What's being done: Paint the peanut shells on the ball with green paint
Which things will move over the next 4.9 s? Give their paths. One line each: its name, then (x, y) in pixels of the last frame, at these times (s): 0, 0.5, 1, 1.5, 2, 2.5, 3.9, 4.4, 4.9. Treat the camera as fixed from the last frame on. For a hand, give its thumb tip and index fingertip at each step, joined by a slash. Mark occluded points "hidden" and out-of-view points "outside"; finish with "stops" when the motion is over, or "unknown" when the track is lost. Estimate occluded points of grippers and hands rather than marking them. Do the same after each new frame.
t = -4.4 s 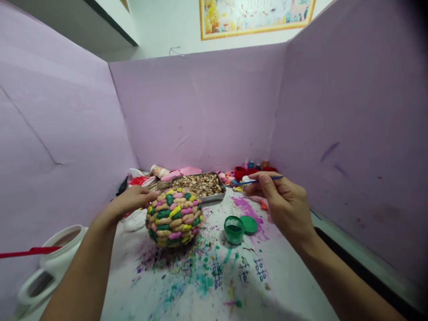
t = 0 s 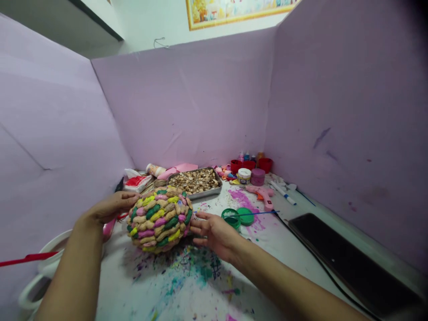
ball covered in painted peanut shells: (160, 219) (165, 205) (163, 210) (166, 218) (163, 224) (156, 233) (167, 208) (166, 214) (164, 216)
right hand: (202, 236)/(194, 214) (211, 222)/(202, 197) (207, 230)/(199, 206) (203, 236)/(195, 213) (201, 241)/(195, 216) (202, 244)/(194, 219) (203, 245)/(191, 206) (198, 256)/(186, 217) (196, 264)/(182, 222)

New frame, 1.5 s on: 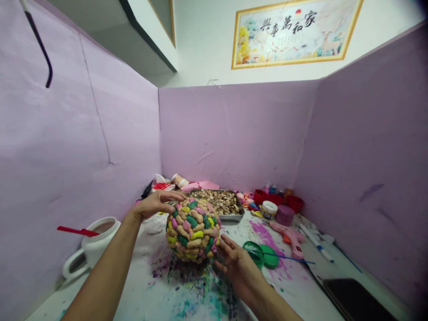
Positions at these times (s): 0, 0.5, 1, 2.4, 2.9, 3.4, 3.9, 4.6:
ball covered in painted peanut shells: (194, 230) (190, 235) (184, 242) (198, 221) (194, 227) (193, 228) (191, 228) (190, 230)
left hand: (176, 211)/(184, 201) (177, 207)/(177, 211) (182, 212)/(165, 220) (178, 210)/(181, 204) (176, 213)/(181, 206) stops
right hand: (228, 261)/(221, 235) (225, 266)/(218, 238) (225, 269)/(218, 240) (232, 270)/(222, 226) (224, 281)/(215, 236) (222, 288)/(211, 239) (243, 249)/(237, 222) (244, 268)/(240, 268)

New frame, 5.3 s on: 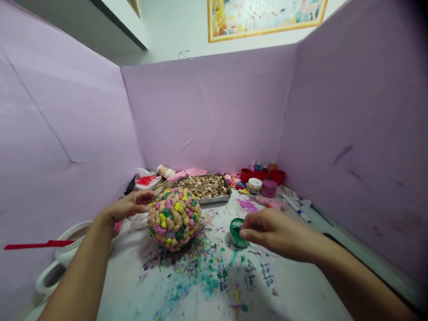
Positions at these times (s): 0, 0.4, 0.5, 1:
right hand: (241, 234)/(248, 245) (265, 239)/(291, 250) (266, 239)/(289, 253) (263, 241)/(278, 254)

